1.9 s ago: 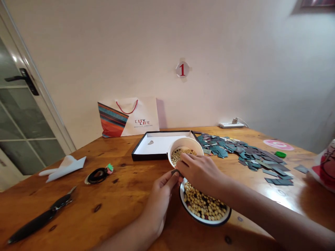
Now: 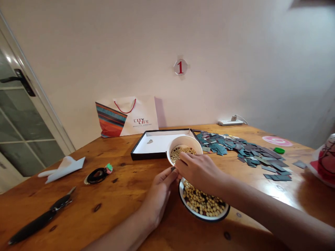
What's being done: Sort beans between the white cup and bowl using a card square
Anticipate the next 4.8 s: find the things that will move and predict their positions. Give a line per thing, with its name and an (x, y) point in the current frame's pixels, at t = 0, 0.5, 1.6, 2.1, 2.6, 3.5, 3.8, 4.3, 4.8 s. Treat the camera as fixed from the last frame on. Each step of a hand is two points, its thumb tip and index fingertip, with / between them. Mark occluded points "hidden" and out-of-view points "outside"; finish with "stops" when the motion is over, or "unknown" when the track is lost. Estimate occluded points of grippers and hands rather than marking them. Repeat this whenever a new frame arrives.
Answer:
left hand: (181, 171)/(184, 176) (181, 171)/(187, 171) (175, 167)/(181, 166) (173, 165)/(177, 165) (173, 165)/(178, 163) (174, 168)/(178, 159) (174, 168)/(177, 159) (174, 168)/(178, 159) (173, 167)/(178, 161)

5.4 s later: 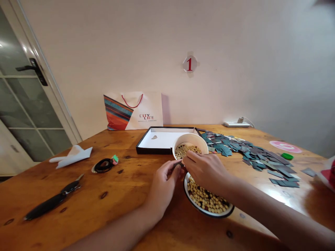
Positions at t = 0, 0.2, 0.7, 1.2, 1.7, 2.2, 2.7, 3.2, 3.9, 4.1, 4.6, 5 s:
left hand: (182, 165)/(186, 158) (183, 165)/(186, 158) (183, 165)/(186, 159) (181, 164)/(185, 159) (181, 165)/(185, 159) (182, 165)/(185, 160) (182, 166)/(187, 162) (182, 165)/(186, 161) (183, 167)/(187, 163) (182, 166)/(187, 164) (181, 165)/(185, 162) (181, 166)/(186, 165)

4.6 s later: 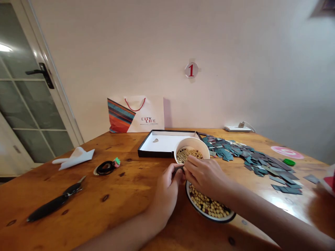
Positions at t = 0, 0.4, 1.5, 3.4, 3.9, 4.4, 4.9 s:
small dark gray card square: (179, 167) (180, 169) (183, 173) (179, 167) (179, 167) (179, 169) (186, 169)
left hand: (183, 169)/(187, 166) (183, 169)/(188, 168) (186, 172)/(190, 172) (182, 168)/(185, 168) (182, 169)/(185, 169) (182, 169)/(185, 169) (186, 171)/(190, 167)

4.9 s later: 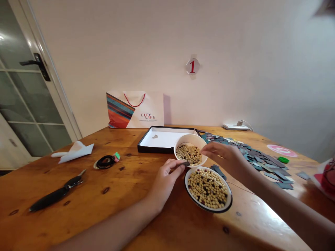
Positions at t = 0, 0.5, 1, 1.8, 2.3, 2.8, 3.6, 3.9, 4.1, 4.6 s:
small dark gray card square: (185, 164) (182, 162) (181, 159) (185, 162) (188, 163) (190, 166) (190, 166) (190, 166) (190, 166) (191, 168)
left hand: (185, 165)/(188, 162) (182, 166)/(183, 158) (186, 163)/(187, 164) (186, 167)/(181, 170) (188, 167)/(185, 170) (192, 169)/(188, 173) stops
right hand: (204, 153)/(202, 153) (185, 156)/(182, 158) (189, 147)/(183, 149) (196, 164)/(194, 164) (194, 167)/(192, 168) (196, 165)/(193, 166) (195, 165)/(191, 167) (194, 168)/(190, 170) (193, 169)/(190, 172) (194, 167)/(192, 170)

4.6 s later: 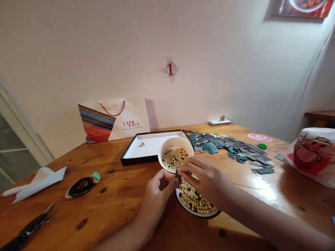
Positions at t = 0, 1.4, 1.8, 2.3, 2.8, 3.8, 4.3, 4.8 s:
left hand: (180, 179)/(176, 183) (180, 178)/(175, 182) (178, 176)/(174, 180) (177, 176)/(180, 169) stops
right hand: (181, 175)/(180, 177) (194, 156)/(192, 157) (195, 155)/(192, 154) (185, 171)/(181, 166) (184, 171)/(183, 172) (183, 173)/(182, 174) (183, 173)/(182, 176) (182, 175)/(182, 178)

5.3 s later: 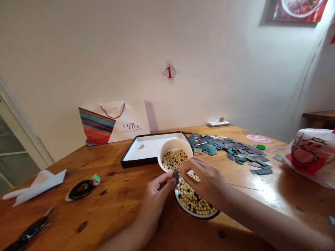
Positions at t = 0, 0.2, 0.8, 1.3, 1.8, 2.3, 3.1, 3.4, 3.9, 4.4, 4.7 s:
right hand: (184, 173)/(183, 177) (183, 172)/(184, 178) (183, 172)/(183, 178) (182, 176)/(181, 181) (184, 173)/(184, 178) (192, 162)/(191, 164) (181, 157)/(180, 161) (179, 160)/(179, 163) (176, 161)/(177, 162) (177, 159)/(176, 160) (181, 156)/(180, 159)

